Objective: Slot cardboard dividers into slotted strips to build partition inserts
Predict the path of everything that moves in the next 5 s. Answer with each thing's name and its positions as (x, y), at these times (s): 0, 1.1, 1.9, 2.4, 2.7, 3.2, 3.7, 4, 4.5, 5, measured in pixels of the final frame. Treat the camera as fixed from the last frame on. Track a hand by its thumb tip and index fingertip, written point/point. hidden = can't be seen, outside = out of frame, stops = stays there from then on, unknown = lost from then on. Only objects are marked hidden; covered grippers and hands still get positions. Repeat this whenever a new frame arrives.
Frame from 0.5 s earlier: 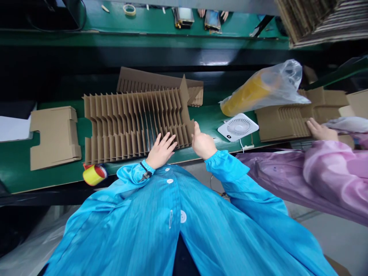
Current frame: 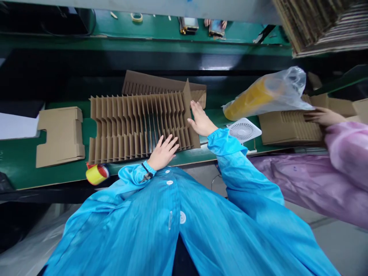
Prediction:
notched cardboard divider: (60, 136) (60, 136) (60, 136) (60, 140) (31, 139) (175, 106) (206, 108) (207, 108) (204, 110) (197, 117)
left hand: (175, 154)/(179, 146) (174, 155)/(179, 147) (61, 156)/(38, 162) (51, 162)/(32, 167) (20, 158)/(4, 159) (179, 159)/(185, 152) (182, 156)/(184, 147) (182, 155)/(184, 147) (181, 155)/(184, 148) (180, 152)/(184, 148)
right hand: (187, 120)/(189, 103) (181, 119)/(185, 104) (195, 128)/(192, 113) (189, 139)/(185, 126) (176, 144)/(172, 133) (195, 139)/(191, 136) (223, 127)/(221, 122) (224, 126)/(223, 121) (217, 125)/(216, 122) (207, 131)/(208, 126)

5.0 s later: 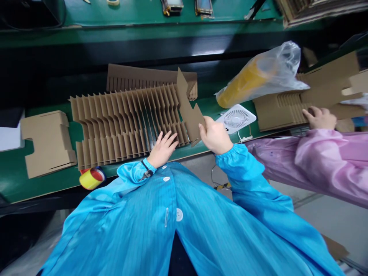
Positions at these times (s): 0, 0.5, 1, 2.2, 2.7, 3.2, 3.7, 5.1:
right hand: (198, 123)/(199, 118) (195, 131)/(194, 124) (196, 130)/(196, 123) (196, 133)/(195, 126) (194, 136)/(193, 132) (180, 99)/(186, 84) (187, 92)/(186, 91) (176, 107)/(183, 93)

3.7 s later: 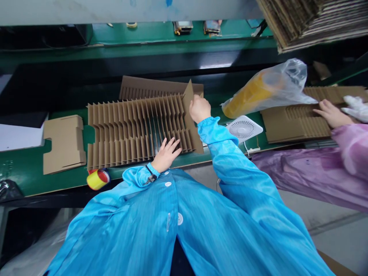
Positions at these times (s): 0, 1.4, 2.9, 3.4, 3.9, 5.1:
notched cardboard divider: (65, 143) (65, 143) hidden (20, 140) (168, 112) (206, 107)
right hand: (192, 102)/(192, 101) (182, 115)/(189, 103) (192, 151)/(191, 149) (178, 153)/(175, 150) unknown

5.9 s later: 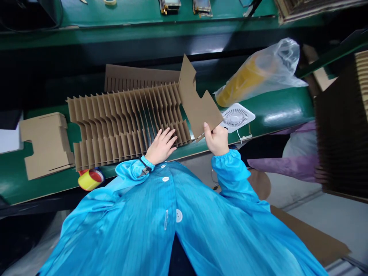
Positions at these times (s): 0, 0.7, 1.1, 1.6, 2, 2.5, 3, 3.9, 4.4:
notched cardboard divider: (195, 102) (195, 101) (188, 106) (185, 107) (184, 113) stops
left hand: (175, 147)/(177, 138) (175, 147)/(176, 138) (175, 147)/(176, 137) (175, 147)/(176, 137) (175, 147)/(176, 137) (174, 148)/(176, 138) (93, 138)/(78, 126) (47, 172)/(32, 182) (47, 173)/(40, 181)
right hand: (205, 123)/(203, 128) (206, 122)/(203, 126) (198, 130)/(195, 130) (196, 129)/(194, 119) (195, 131)/(189, 125) (182, 109)/(179, 96) (190, 127)/(187, 113) (190, 142)/(190, 132) (185, 144)/(184, 135)

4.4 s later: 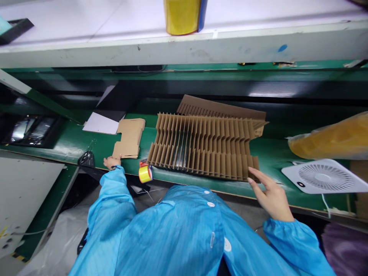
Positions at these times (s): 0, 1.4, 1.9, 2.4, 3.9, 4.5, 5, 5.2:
notched cardboard divider: (131, 138) (130, 138) (247, 124) hidden (272, 141) (263, 141) stops
left hand: (120, 154)/(113, 157) (110, 149)/(102, 140) (239, 164)/(251, 161) (238, 184)/(242, 179) (233, 179)/(238, 175) stops
right hand: (249, 179)/(246, 169) (232, 171)/(224, 165) (221, 164)/(227, 145) unknown

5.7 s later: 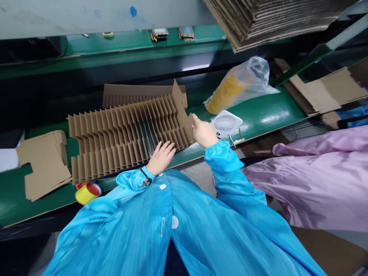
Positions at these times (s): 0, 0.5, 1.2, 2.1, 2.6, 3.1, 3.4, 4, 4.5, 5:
notched cardboard divider: (181, 114) (181, 117) (181, 120) stops
notched cardboard divider: (45, 164) (45, 164) (45, 164) (45, 164) (45, 164) (44, 166) (42, 166) (39, 169) (21, 171) (40, 135)
right hand: (194, 126)/(194, 114) (192, 129)/(192, 117) (186, 126)/(185, 114) (208, 123)/(203, 121) (203, 137)/(201, 136) (196, 141)/(195, 142) (194, 142)/(192, 142) (186, 139)/(185, 140) (187, 138)/(186, 138) (128, 171)/(117, 150)

